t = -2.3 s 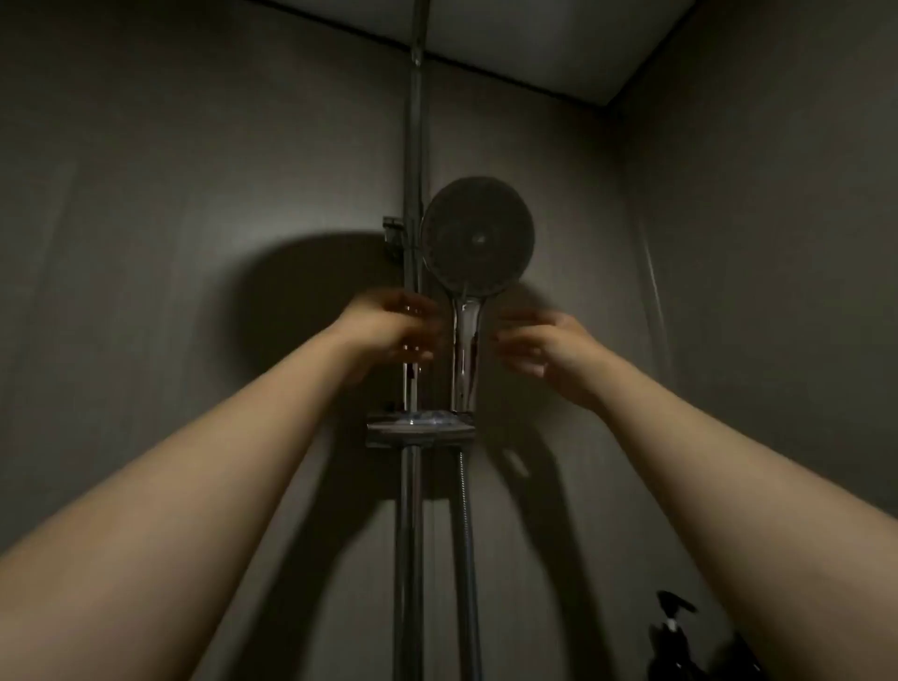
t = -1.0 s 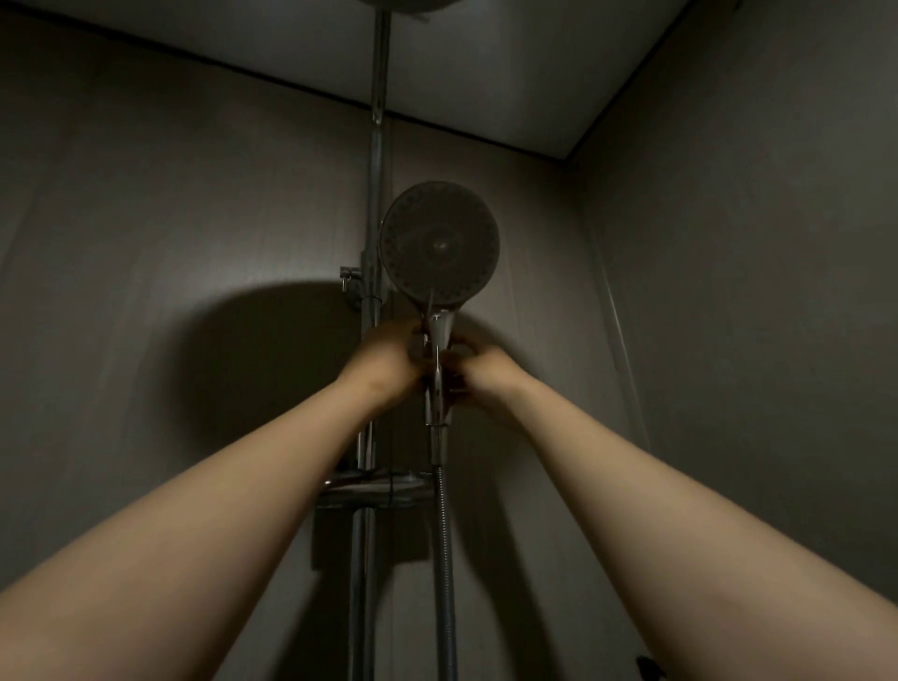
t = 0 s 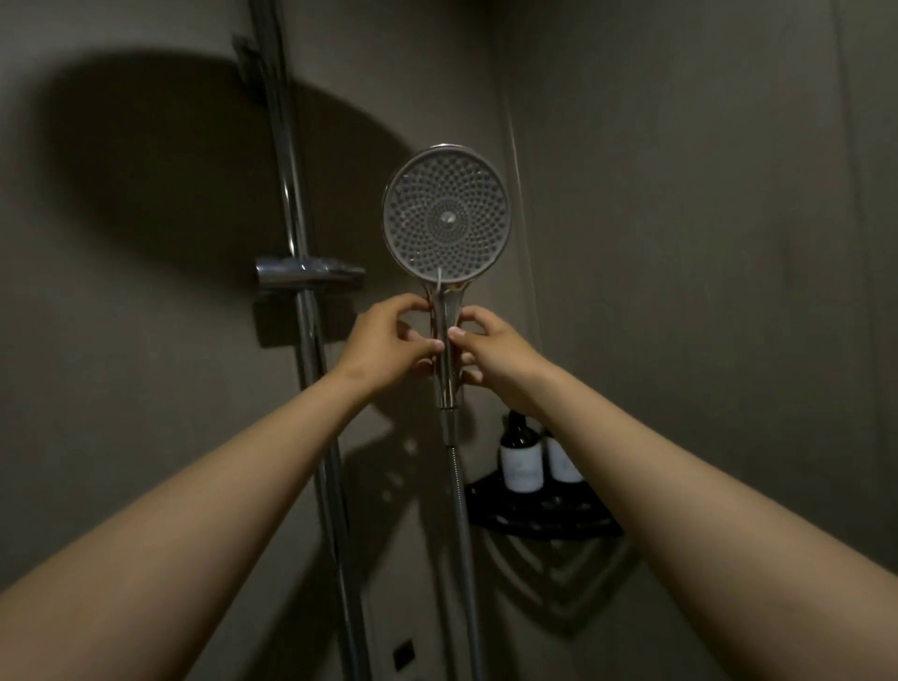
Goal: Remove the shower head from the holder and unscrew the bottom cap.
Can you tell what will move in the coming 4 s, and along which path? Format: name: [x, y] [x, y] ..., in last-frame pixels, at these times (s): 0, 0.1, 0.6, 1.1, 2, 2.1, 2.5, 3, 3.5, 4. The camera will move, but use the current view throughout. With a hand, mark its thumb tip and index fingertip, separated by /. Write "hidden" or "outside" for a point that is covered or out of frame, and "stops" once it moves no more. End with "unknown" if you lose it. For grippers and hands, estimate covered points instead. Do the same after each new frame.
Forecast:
round chrome shower head: [448, 241] [463, 287] [594, 538] outside hidden hidden hidden hidden hidden hidden
metal shower hose with end cap: [466, 562] [482, 628] outside hidden outside outside outside outside outside outside
left hand: [442, 345]/[435, 305] [458, 390]/[450, 346] [584, 672]/[577, 605] outside unknown
right hand: [452, 330]/[444, 318] [468, 374]/[460, 362] [597, 642]/[585, 623] outside unknown

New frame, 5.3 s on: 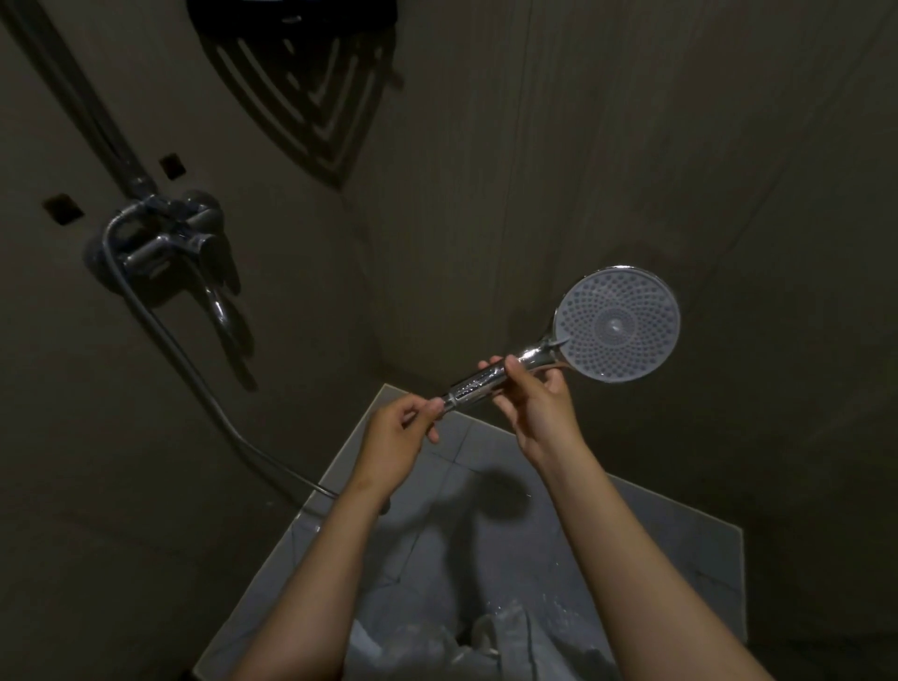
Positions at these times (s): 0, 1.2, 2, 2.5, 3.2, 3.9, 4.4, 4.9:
round chrome shower head: [600, 333] [588, 330] [584, 320] [586, 322] [584, 324] [598, 325] [593, 321] [592, 310]
left hand: [434, 401]/[442, 421] [435, 405]/[445, 434] [432, 400]/[444, 424] [435, 415]/[433, 402] [437, 422]/[436, 412] [451, 421]/[448, 400] [442, 404]/[452, 416] [464, 402]/[453, 408]

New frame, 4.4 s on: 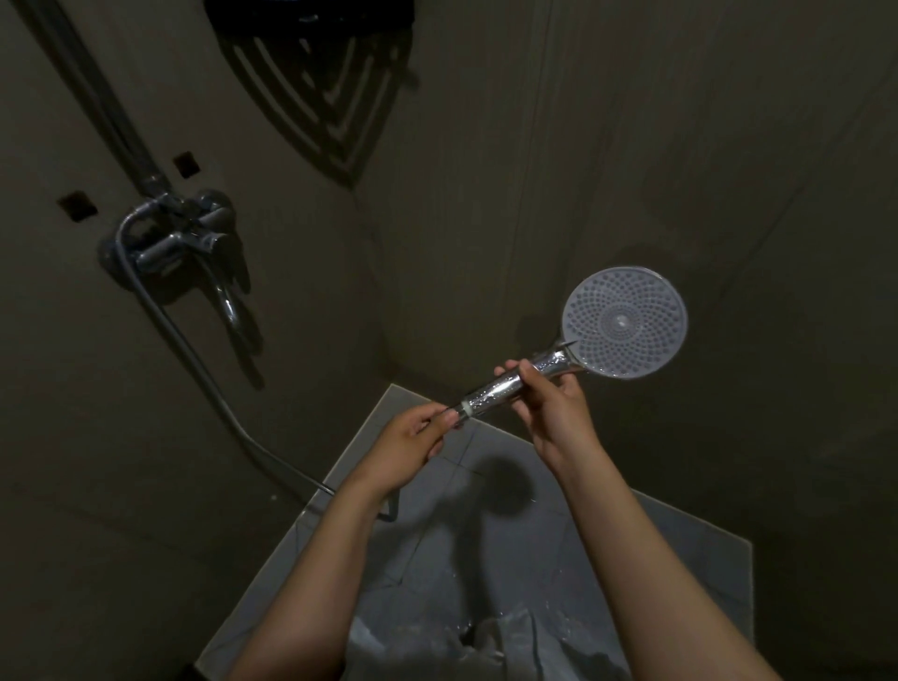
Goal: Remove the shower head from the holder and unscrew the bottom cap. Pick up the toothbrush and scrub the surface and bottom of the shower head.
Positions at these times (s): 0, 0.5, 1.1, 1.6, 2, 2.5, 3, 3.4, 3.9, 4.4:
round chrome shower head: [609, 331] [608, 321] [601, 302] [652, 309] [647, 297] [592, 246] [530, 155] [508, 134] [476, 118] [436, 55]
metal shower hose with end cap: [281, 461] [276, 463] [275, 442] [263, 465] [263, 453] [273, 448] [281, 439] [296, 431] [320, 444] [303, 410]
left hand: [451, 411]/[461, 425] [474, 411]/[462, 417] [450, 381]/[460, 406] [415, 385]/[424, 408] [431, 392]/[419, 388] [437, 331]/[432, 338] [466, 305]/[440, 287] [468, 279]/[455, 269] [465, 270]/[453, 232] [440, 216]/[428, 226]
right hand: [516, 365]/[527, 359] [516, 358]/[529, 350] [507, 341]/[520, 331] [548, 329]/[561, 321] [541, 330]/[560, 323] [503, 304]/[516, 293] [464, 250]/[470, 239] [455, 239]/[453, 229] [454, 233]/[452, 217] [435, 200]/[430, 177]

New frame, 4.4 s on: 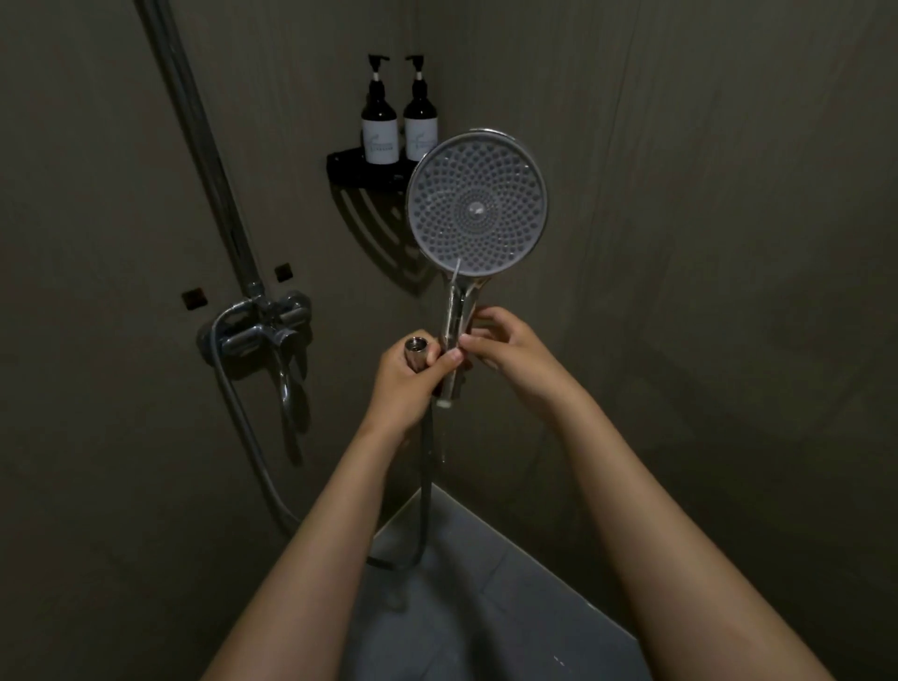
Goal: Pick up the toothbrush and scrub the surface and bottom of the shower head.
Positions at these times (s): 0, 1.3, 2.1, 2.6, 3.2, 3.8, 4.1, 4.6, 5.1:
round chrome shower head: [473, 230] [414, 60] [404, 37] [459, 139] [439, 381] [387, 437] [450, 421] [474, 409] [513, 426]
metal shower hose with end cap: [295, 520] [382, 241] [382, 260] [283, 434] [257, 572] [231, 555] [225, 591] [227, 536] [238, 558]
white toothbrush: hidden [464, 156] [469, 137] [515, 248] [516, 458] [509, 487] [523, 448] [519, 421] [592, 399]
left hand: [459, 355]/[447, 363] [417, 151]/[402, 158] [417, 145]/[399, 153] [460, 259]/[436, 268] [447, 497]/[414, 507] [397, 575]/[353, 565] [427, 561]/[378, 546] [441, 533]/[437, 538] [470, 547]/[451, 555]
right hand: [458, 340]/[458, 320] [475, 151]/[479, 136] [488, 139]/[487, 135] [530, 257]/[523, 247] [547, 503]/[541, 488] [510, 543]/[510, 520] [529, 512]/[516, 489] [538, 461]/[527, 453] [617, 439]/[614, 441]

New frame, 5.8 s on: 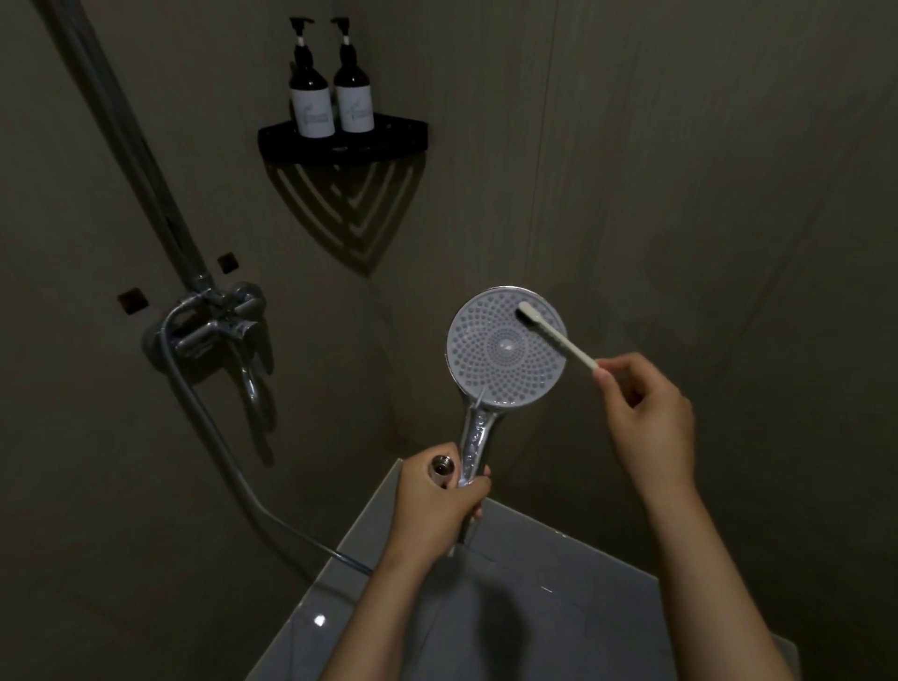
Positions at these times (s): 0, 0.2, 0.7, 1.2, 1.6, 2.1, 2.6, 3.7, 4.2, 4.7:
round chrome shower head: [501, 365] [500, 369] [479, 369] [477, 374] [472, 372] [460, 367] [463, 371] [444, 362] [443, 368] [454, 366]
metal shower hose with end cap: [278, 521] [277, 527] [255, 546] [265, 528] [255, 537] [251, 538] [255, 535] [259, 533] [255, 541] [261, 536]
white toothbrush: [565, 343] [602, 330] [532, 366] [598, 345] [535, 374] [574, 360] [551, 375] [512, 379] [527, 392] [503, 388]
left hand: [482, 476]/[469, 488] [485, 480]/[473, 491] [467, 477]/[449, 492] [466, 484]/[450, 498] [461, 479]/[445, 495] [453, 476]/[435, 494] [458, 475]/[434, 498] [451, 466]/[432, 488] [447, 470]/[427, 493] [460, 470]/[438, 493]
right hand: [597, 370]/[592, 376] [623, 365]/[617, 366] [563, 391]/[562, 394] [618, 383]/[610, 386] [564, 401]/[561, 408] [594, 399]/[588, 400] [577, 407]/[572, 414] [541, 412]/[540, 420] [555, 420]/[555, 431] [537, 417]/[539, 429]

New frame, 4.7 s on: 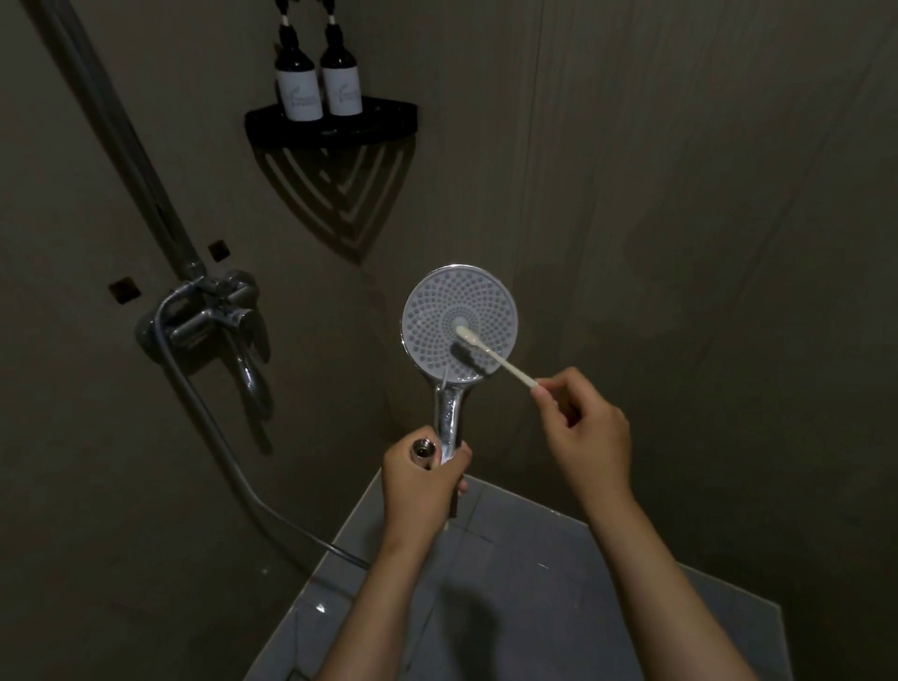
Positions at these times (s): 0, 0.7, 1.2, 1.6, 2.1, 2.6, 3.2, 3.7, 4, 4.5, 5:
round chrome shower head: [455, 343] [438, 345] [422, 344] [442, 336] [430, 347] [439, 350] [452, 350] [456, 353] stops
white toothbrush: [504, 362] [508, 373] [522, 398] [490, 372] [502, 399] [485, 407] [477, 395] [496, 373] [462, 404] [477, 381] [486, 372]
left hand: [464, 444]/[444, 465] [453, 443]/[435, 468] [444, 440]/[427, 466] [459, 442]/[441, 463] [450, 443]/[434, 462] [449, 446]/[434, 463] [454, 451]/[446, 466] [458, 451]/[447, 467] [457, 459]/[449, 470] stops
right hand: [537, 389]/[540, 401] [540, 397]/[544, 409] [553, 415]/[560, 429] [521, 389]/[530, 402] [533, 416]/[541, 429] [512, 421]/[519, 432] [502, 412]/[513, 425] [518, 393]/[523, 405] [487, 421]/[496, 432] [498, 404]/[503, 418] [508, 396]/[513, 408]

